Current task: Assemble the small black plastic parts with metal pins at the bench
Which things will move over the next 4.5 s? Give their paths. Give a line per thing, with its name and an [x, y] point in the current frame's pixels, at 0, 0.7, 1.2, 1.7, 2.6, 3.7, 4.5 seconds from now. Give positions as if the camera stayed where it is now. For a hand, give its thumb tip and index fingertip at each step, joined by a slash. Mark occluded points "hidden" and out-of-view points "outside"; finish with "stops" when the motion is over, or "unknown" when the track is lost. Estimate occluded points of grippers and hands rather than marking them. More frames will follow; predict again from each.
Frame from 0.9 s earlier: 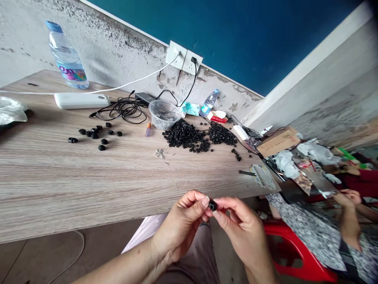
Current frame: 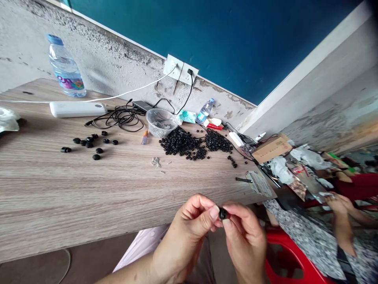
black plastic assembly with metal insert: [222, 213] [207, 191] [232, 203] [277, 204] [342, 217] [282, 202] [277, 203]
left hand: [218, 210]/[214, 216] [205, 193]/[200, 191] [234, 210]/[217, 197] [281, 207]/[260, 195] [359, 220]/[322, 214] [283, 200]/[275, 204] [273, 196]/[269, 203]
right hand: [225, 218]/[225, 211] [227, 210]/[235, 187] unknown

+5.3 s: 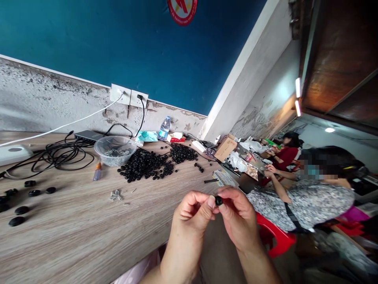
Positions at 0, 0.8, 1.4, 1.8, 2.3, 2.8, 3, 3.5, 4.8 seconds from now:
black plastic assembly with metal insert: [219, 200] [216, 203] [206, 204] [205, 204] [200, 205] [202, 206] [202, 206] [202, 208] [197, 219]
left hand: [213, 199]/[213, 205] [209, 201]/[209, 206] [202, 203]/[201, 207] [200, 203]/[199, 207] [194, 204]/[195, 208] [198, 206]/[197, 208] [197, 206]/[197, 209] [198, 207]/[198, 210] [194, 215]/[190, 216]
right hand: [220, 205]/[222, 198] [218, 207]/[220, 199] [208, 209]/[210, 202] [207, 208]/[208, 201] [203, 209]/[204, 202] [206, 211]/[206, 203] [205, 211]/[206, 204] [203, 212]/[206, 205] [197, 225]/[197, 213]

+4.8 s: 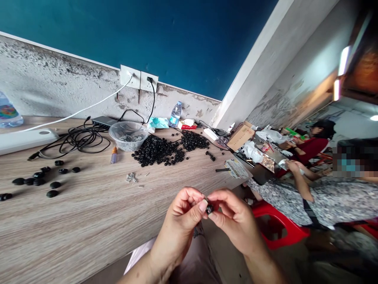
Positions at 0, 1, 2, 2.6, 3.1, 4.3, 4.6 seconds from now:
black plastic assembly with metal insert: [209, 208] [206, 209] [204, 203] [203, 200] [203, 203] [201, 202] [210, 205]
left hand: [206, 204]/[202, 205] [201, 199]/[201, 199] [200, 200]/[201, 192] [200, 198]/[199, 195] [199, 200]/[198, 200] [196, 198]/[196, 196] [191, 197]/[191, 192]
right hand: [209, 213]/[209, 202] [205, 216]/[204, 209] [207, 205]/[203, 197] [206, 204]/[203, 194] [204, 206]/[201, 196] [202, 204]/[200, 196] [211, 205]/[208, 197]

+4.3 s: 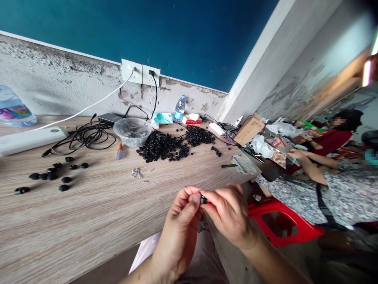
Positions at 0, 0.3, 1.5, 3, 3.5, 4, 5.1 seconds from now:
black plastic assembly with metal insert: [203, 200] [213, 203] [205, 200] [174, 227] [155, 207] [165, 206] [167, 208]
left hand: [198, 196]/[198, 193] [193, 194]/[194, 189] [197, 198]/[200, 201] [175, 237]/[186, 222] [155, 212]/[152, 206] [153, 204]/[161, 205] [163, 205]/[169, 208]
right hand: [204, 202]/[202, 193] [214, 203]/[211, 194] [209, 201]/[204, 195] [182, 222]/[173, 219] [169, 210]/[159, 202] stops

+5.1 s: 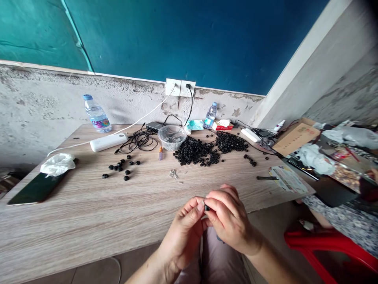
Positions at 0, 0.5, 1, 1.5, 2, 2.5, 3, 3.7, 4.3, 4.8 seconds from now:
black plastic assembly with metal insert: [207, 207] [205, 207] [158, 194] [125, 185] [120, 179] [116, 174] stops
small black plastic plunger part: hidden hidden hidden hidden hidden hidden hidden hidden [209, 200] [224, 220]
small metal pin: hidden hidden hidden hidden hidden hidden hidden hidden [216, 190] [231, 217]
left hand: [203, 204]/[208, 208] [201, 204]/[206, 208] [191, 209]/[194, 214] [131, 187]/[133, 188] [112, 181]/[120, 174] [122, 187]/[128, 179] [179, 187]/[184, 189] [183, 165]/[183, 165] [209, 204]/[209, 197] [224, 224]/[221, 215]
right hand: [208, 207]/[202, 202] [207, 207]/[202, 202] [199, 206]/[189, 205] [180, 188]/[174, 183] [155, 159]/[152, 160] [183, 161]/[180, 164] [198, 164]/[195, 166] [188, 171]/[184, 174] [220, 187]/[219, 187] [234, 213]/[236, 218]

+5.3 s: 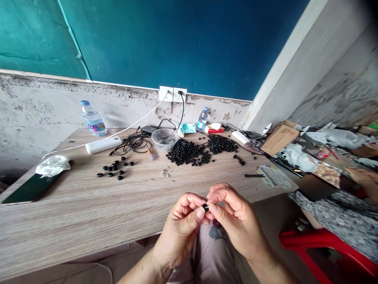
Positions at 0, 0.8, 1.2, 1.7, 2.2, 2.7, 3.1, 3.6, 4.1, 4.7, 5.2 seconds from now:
small black plastic plunger part: [205, 207] [202, 197] [204, 193] [206, 187] [208, 183] [212, 204] [205, 203] [206, 203] [206, 208] stops
small metal pin: [207, 206] hidden hidden hidden [209, 182] [214, 203] [207, 202] [208, 203] [208, 207] stops
small black plastic shell part: hidden hidden hidden [240, 160] [238, 173] [223, 203] [222, 206] [217, 209] [220, 215] [214, 207] [209, 210]
left hand: [205, 211]/[202, 206] [202, 199]/[198, 196] unknown
right hand: [211, 205]/[211, 207] [211, 205]/[205, 194] [240, 167]/[238, 166] [238, 158]/[239, 157] [239, 174]/[237, 169] [228, 209]/[226, 200] [220, 213]/[220, 205] [219, 215]/[214, 206] [225, 218]/[217, 210] [219, 212]/[212, 204] [212, 213]/[206, 205]

